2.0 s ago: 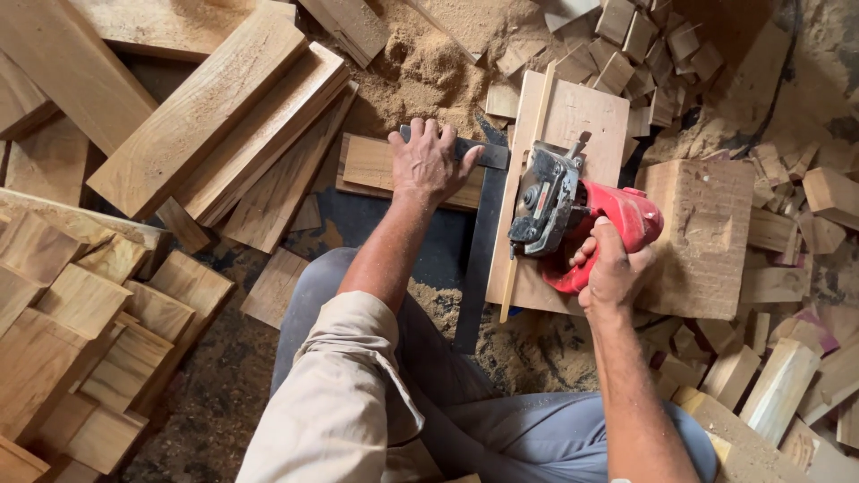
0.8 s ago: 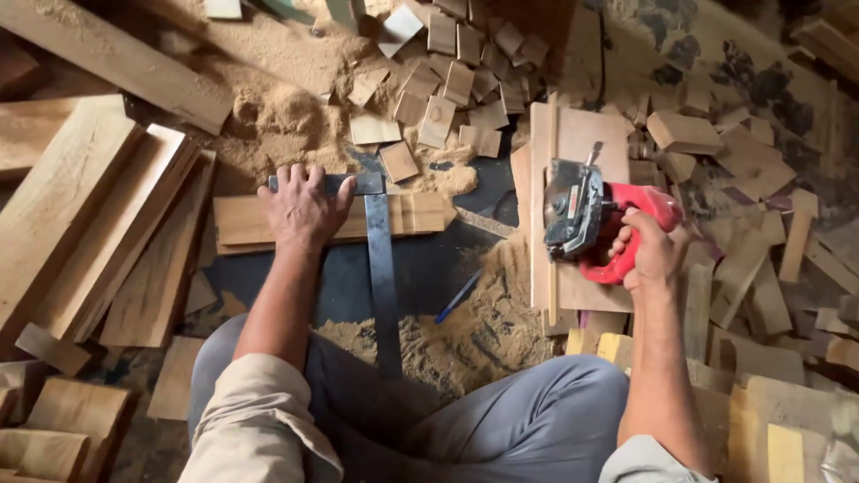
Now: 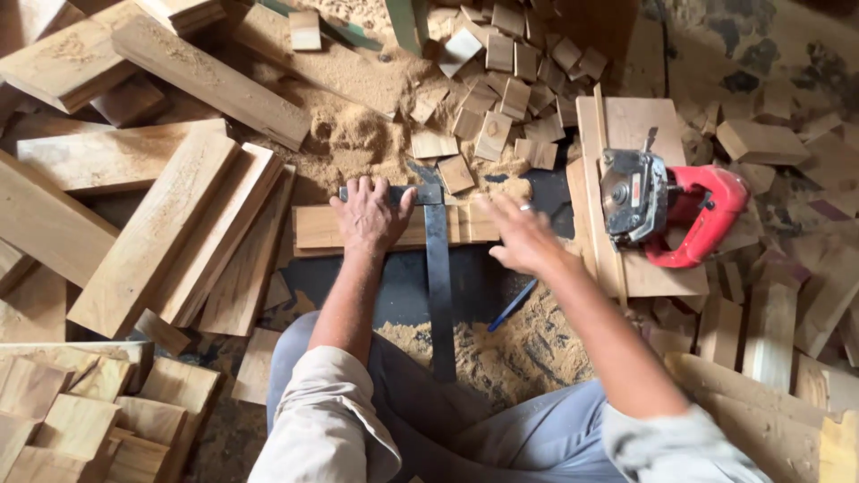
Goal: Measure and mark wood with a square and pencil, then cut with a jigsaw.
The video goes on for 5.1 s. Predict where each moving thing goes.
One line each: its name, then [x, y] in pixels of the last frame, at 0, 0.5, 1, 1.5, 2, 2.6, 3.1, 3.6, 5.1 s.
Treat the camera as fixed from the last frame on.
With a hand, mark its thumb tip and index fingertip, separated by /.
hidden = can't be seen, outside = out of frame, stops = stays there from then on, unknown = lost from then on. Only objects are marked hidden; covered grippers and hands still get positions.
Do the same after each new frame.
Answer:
red power saw with wooden base plate: [658, 204] [658, 204] [658, 204] [658, 204] [658, 204] [658, 216] [527, 268] [517, 266] [514, 255]
metal try square: [436, 239] [438, 234] [514, 206] [499, 202] [449, 241] [443, 251] stops
short striped wooden plank: [400, 224] [396, 220] [409, 227] [409, 207] [408, 225] [399, 232] [393, 232] [392, 232] [386, 234]
left hand: [411, 191]/[379, 185] [416, 188]/[385, 184] [430, 256]/[416, 206] [411, 218]/[406, 195] [429, 199]/[403, 178] [426, 207]/[395, 180] [426, 207]/[391, 186] [423, 204]/[389, 187] [424, 206]/[390, 193]
right hand: [498, 248]/[487, 196] [459, 267]/[472, 261] [492, 283]/[500, 280] [490, 284]/[499, 283] [531, 264]/[546, 256] [688, 204]/[694, 198] [552, 271]/[550, 271] [535, 275]/[531, 278] [533, 262]/[532, 259]

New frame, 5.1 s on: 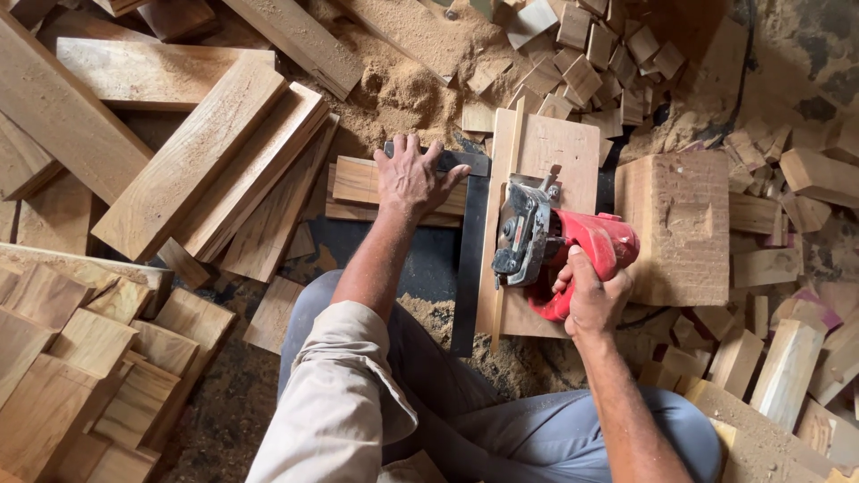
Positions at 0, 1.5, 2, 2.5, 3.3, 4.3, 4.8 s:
red power saw with wooden base plate: [553, 239] [556, 187] [652, 195] [720, 252] [708, 223] stops
metal try square: [474, 219] [474, 215] [469, 215] [465, 222] [472, 215] [604, 159] [518, 184]
left hand: [470, 170]/[434, 149] [469, 165]/[436, 145] [466, 167]/[436, 142] [464, 171]/[429, 143] [469, 163]/[436, 135] [445, 197]/[403, 167] [449, 218]/[444, 153]
right hand: [575, 250]/[574, 247] [585, 184]/[582, 194] [708, 198]/[701, 205] [774, 252]/[780, 241] [469, 266]/[489, 257] [561, 229]/[562, 231] [497, 235]/[500, 240]

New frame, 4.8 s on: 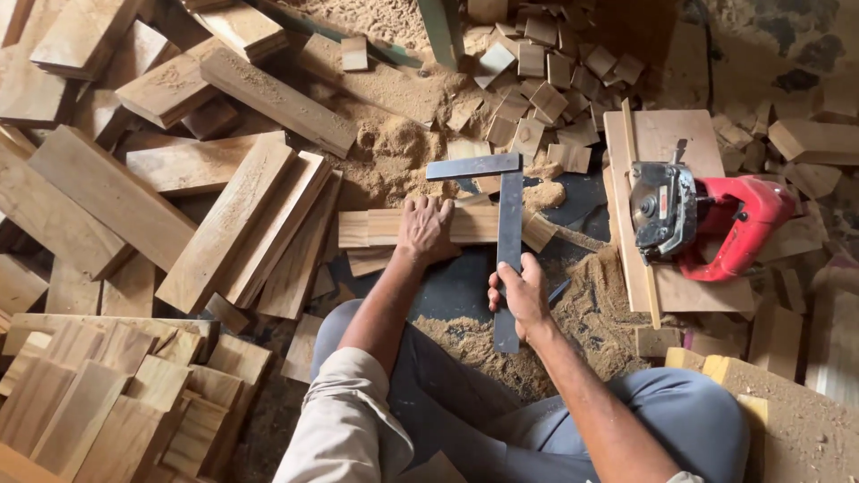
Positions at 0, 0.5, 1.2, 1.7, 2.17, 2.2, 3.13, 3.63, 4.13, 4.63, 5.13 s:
red power saw with wooden base plate: [690, 216] [690, 216] [690, 216] [686, 222] [566, 251] [554, 255] [524, 265] [520, 258] [517, 254] [517, 249] [512, 240]
metal try square: [510, 215] [505, 223] [462, 240] [455, 250] stops
short striped wooden plank: [423, 225] [420, 224] [417, 226] [412, 232] [411, 235] [412, 235] [406, 236] stops
left hand: [459, 256]/[445, 200] [458, 257]/[447, 199] [443, 200]/[420, 189] [439, 201]/[413, 192] [439, 200]/[413, 194] stops
right hand: [501, 264]/[504, 268] [494, 270]/[498, 273] [650, 223]/[659, 225] [728, 206]/[731, 202] [594, 247]/[594, 238] [584, 251]/[584, 243] [544, 269]/[543, 269] [542, 262]/[542, 264] [543, 257]/[541, 259] [541, 251]/[539, 254] [539, 240]/[537, 239]

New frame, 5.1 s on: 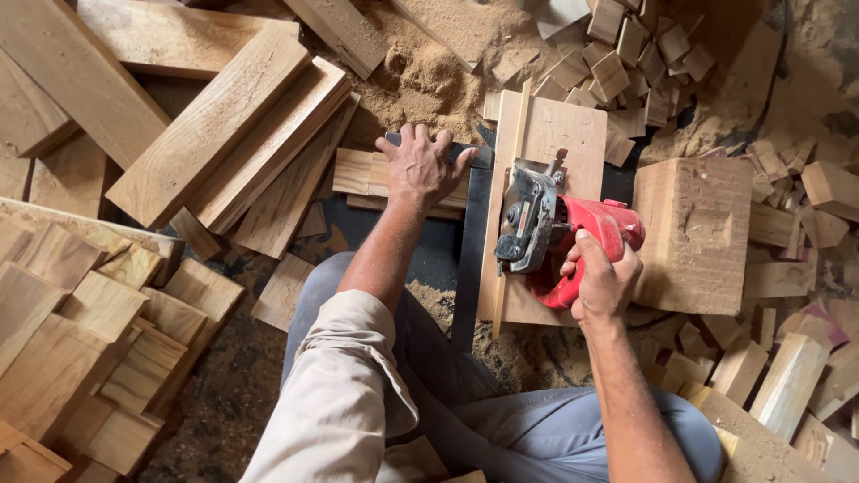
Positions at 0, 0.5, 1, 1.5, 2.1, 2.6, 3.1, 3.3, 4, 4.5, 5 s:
red power saw with wooden base plate: [556, 225] [556, 208] [556, 190] [572, 151] [669, 261] [560, 241] [552, 226] [553, 220] [557, 187] [563, 148] [720, 258]
left hand: [473, 149]/[443, 142] [473, 148]/[442, 140] [471, 145]/[442, 138] [469, 144]/[440, 139] [470, 149]/[440, 136] [471, 147]/[440, 129] [469, 146]/[438, 137] [467, 143]/[437, 137] [469, 141]/[440, 133] [470, 140]/[440, 132] [465, 143]/[436, 123]
right hand: [584, 232]/[581, 230] [585, 213]/[583, 209] [590, 190]/[588, 186] [613, 140]/[610, 141] [706, 267]/[718, 253] [584, 250]/[584, 250] [580, 235]/[579, 234] [581, 227]/[579, 227] [588, 188]/[586, 185] [599, 143]/[596, 140] [773, 263]/[784, 250]

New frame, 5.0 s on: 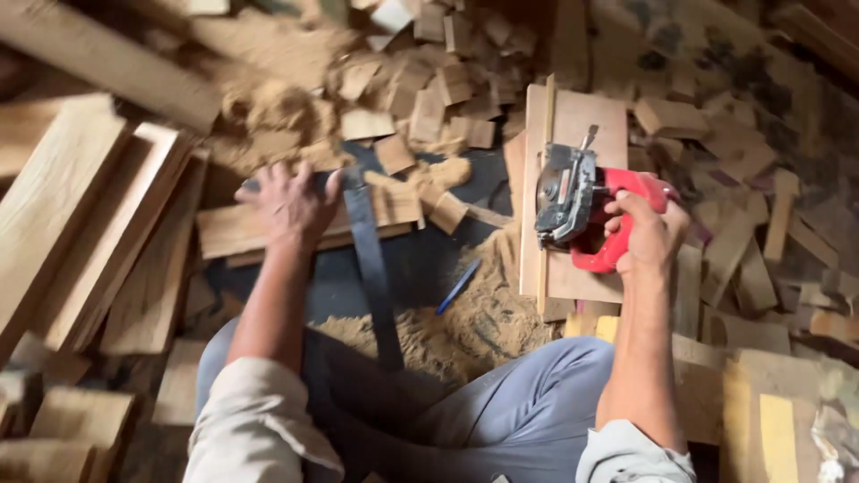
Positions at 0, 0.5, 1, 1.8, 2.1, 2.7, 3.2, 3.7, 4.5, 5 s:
red power saw with wooden base plate: [591, 201] [548, 195] [443, 210] [427, 166] [464, 156] [588, 183] [579, 160] stops
metal try square: [364, 231] [362, 228] [365, 224] [363, 223] [360, 224] [357, 226] [350, 223] [363, 205] [578, 160] [582, 176]
short striped wooden plank: [315, 217] [319, 214] [311, 216] [302, 212] [304, 210] [313, 212] [304, 206] [308, 200] [305, 192] [302, 194]
left hand: [341, 175]/[309, 165] [338, 173]/[302, 165] [341, 172]/[306, 168] [337, 170]/[303, 164] [334, 168]/[301, 164] [334, 169]/[298, 158] [325, 167]/[290, 159] [329, 165]/[296, 152] [423, 200]/[418, 193] [332, 227]/[324, 152]
right hand: [626, 192]/[631, 179] [578, 195]/[579, 183] [464, 206]/[464, 203] [447, 153]/[446, 153] [493, 140]/[494, 129] [626, 171]/[626, 161] [540, 193]/[561, 177] [370, 289]/[377, 284] [503, 290]/[513, 283] [506, 289]/[514, 285]

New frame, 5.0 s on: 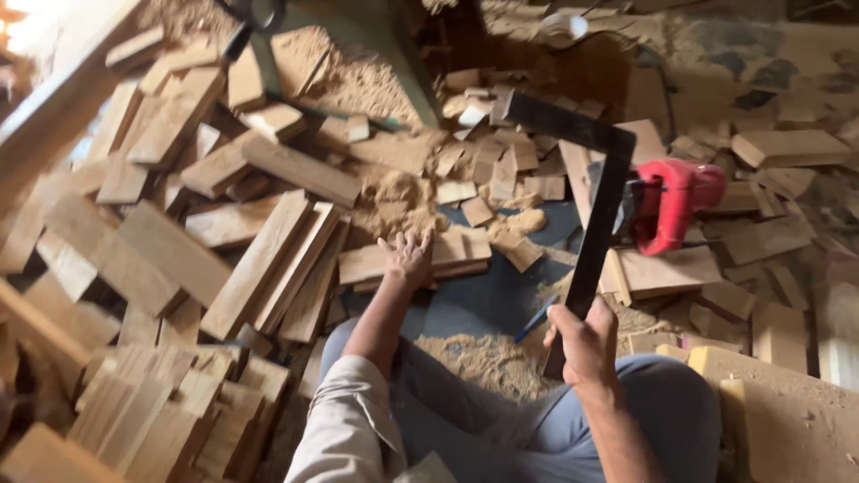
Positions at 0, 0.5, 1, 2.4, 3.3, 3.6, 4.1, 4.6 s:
red power saw with wooden base plate: [644, 204] [644, 204] [644, 204] [644, 204] [644, 209] [648, 210] [529, 272] [512, 282]
metal try square: [604, 201] [561, 209] [517, 248] [462, 246] [447, 273] [446, 275] [449, 277] [453, 277]
left hand: [438, 278]/[431, 223] [429, 265]/[426, 237] [435, 283]/[434, 228] [432, 232]/[410, 215] [430, 236]/[411, 230] [428, 235]/[408, 232] [428, 236]/[410, 237] [429, 237]/[412, 240]
right hand: [551, 306]/[559, 302] [533, 309]/[538, 296] [512, 327]/[518, 322] [467, 321]/[476, 317] [689, 183]/[702, 177] [672, 186]/[677, 180] [547, 260]/[549, 257] [522, 279]/[524, 281]

